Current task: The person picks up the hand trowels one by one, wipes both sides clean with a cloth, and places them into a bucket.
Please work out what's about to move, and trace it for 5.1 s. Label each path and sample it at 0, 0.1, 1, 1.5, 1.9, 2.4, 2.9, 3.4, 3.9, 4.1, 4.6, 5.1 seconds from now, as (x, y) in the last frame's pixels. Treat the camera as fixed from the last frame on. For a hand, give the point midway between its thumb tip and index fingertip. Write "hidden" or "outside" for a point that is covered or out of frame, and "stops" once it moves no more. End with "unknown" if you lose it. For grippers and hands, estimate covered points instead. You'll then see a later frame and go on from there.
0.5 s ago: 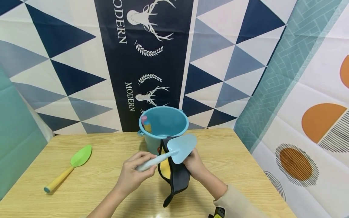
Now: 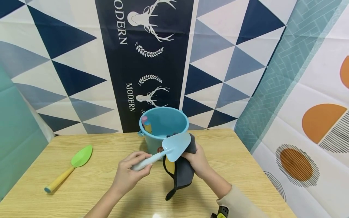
light blue hand trowel: (165, 153) (163, 152) (167, 150) (162, 150) (163, 149) (164, 147) (160, 149) (161, 148) (163, 145) (162, 144) (160, 144) (162, 150)
dark gray and yellow cloth: (182, 164) (183, 161) (176, 168) (180, 163) (180, 164) (177, 167) (184, 161) (182, 162) (179, 167) (176, 169) (178, 170) (184, 161)
right hand: (185, 147) (187, 144) (178, 150) (184, 145) (184, 146) (178, 150) (186, 142) (185, 142) (179, 149) (175, 153) (177, 153) (187, 141)

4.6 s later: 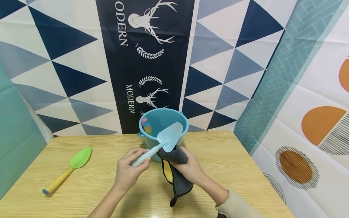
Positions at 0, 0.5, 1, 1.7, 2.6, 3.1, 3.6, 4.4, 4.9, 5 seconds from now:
light blue hand trowel: (160, 145) (162, 151) (165, 149) (163, 149) (170, 155) (171, 155) (166, 150) (153, 142) (154, 135) (155, 135)
dark gray and yellow cloth: (178, 171) (184, 163) (179, 167) (179, 166) (177, 168) (173, 172) (174, 173) (184, 165) stops
left hand: (155, 156) (155, 161) (158, 160) (156, 160) (162, 163) (163, 164) (158, 160) (147, 151) (149, 143) (149, 142)
right hand: (176, 155) (187, 142) (182, 148) (182, 147) (184, 150) (177, 155) (175, 156) (185, 151) stops

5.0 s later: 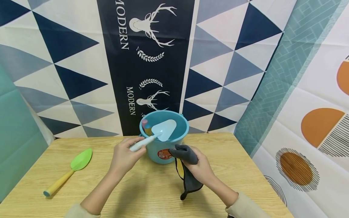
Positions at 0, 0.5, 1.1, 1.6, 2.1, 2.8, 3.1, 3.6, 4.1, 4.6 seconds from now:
light blue hand trowel: (155, 136) (157, 133) (157, 132) (158, 129) (156, 132) (153, 135) (153, 134) (153, 133) (154, 131) (157, 131)
left hand: (150, 144) (151, 140) (153, 137) (153, 134) (155, 133) (157, 131) (158, 130) (160, 132) (162, 131) (165, 130)
right hand: (187, 153) (188, 154) (189, 154) (190, 154) (190, 154) (190, 155) (187, 157) (187, 162) stops

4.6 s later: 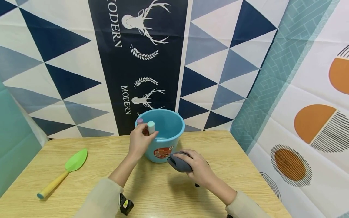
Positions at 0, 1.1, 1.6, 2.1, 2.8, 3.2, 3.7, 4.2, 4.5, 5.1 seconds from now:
left hand: (161, 129) (162, 131) (162, 131) (163, 132) (159, 131) (153, 132) (142, 138) (129, 143) (119, 147) (95, 155)

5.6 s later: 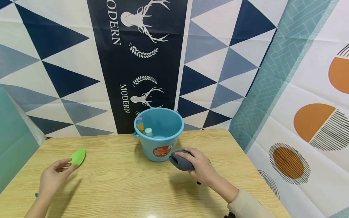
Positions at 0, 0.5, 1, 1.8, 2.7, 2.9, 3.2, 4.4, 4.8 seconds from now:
green trowel with yellow handle: (65, 171) (65, 171) (65, 171) (65, 173) (65, 173) (65, 172) (65, 172) (73, 170) (79, 168)
left hand: (79, 163) (65, 170) (59, 176) (61, 180) (63, 178) (64, 179) (65, 179) (73, 174) (78, 174)

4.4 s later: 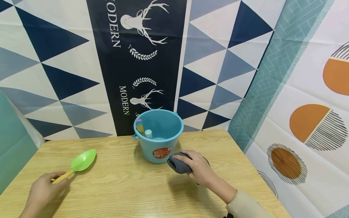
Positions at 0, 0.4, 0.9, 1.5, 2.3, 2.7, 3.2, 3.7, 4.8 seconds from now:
dark gray and yellow cloth: (184, 165) (184, 164) (183, 163) (182, 163) (181, 162) (179, 161) (175, 162) (173, 162) (168, 166)
green trowel with yellow handle: (73, 171) (79, 170) (91, 169) (100, 169) (112, 172) (118, 174) (125, 176) (133, 175) (146, 176)
left hand: (72, 175) (77, 175) (89, 175) (98, 174) (108, 177) (114, 179) (122, 180) (130, 178) (142, 179)
right hand: (184, 162) (184, 162) (183, 161) (182, 161) (181, 160) (178, 160) (174, 160) (171, 161) (164, 169)

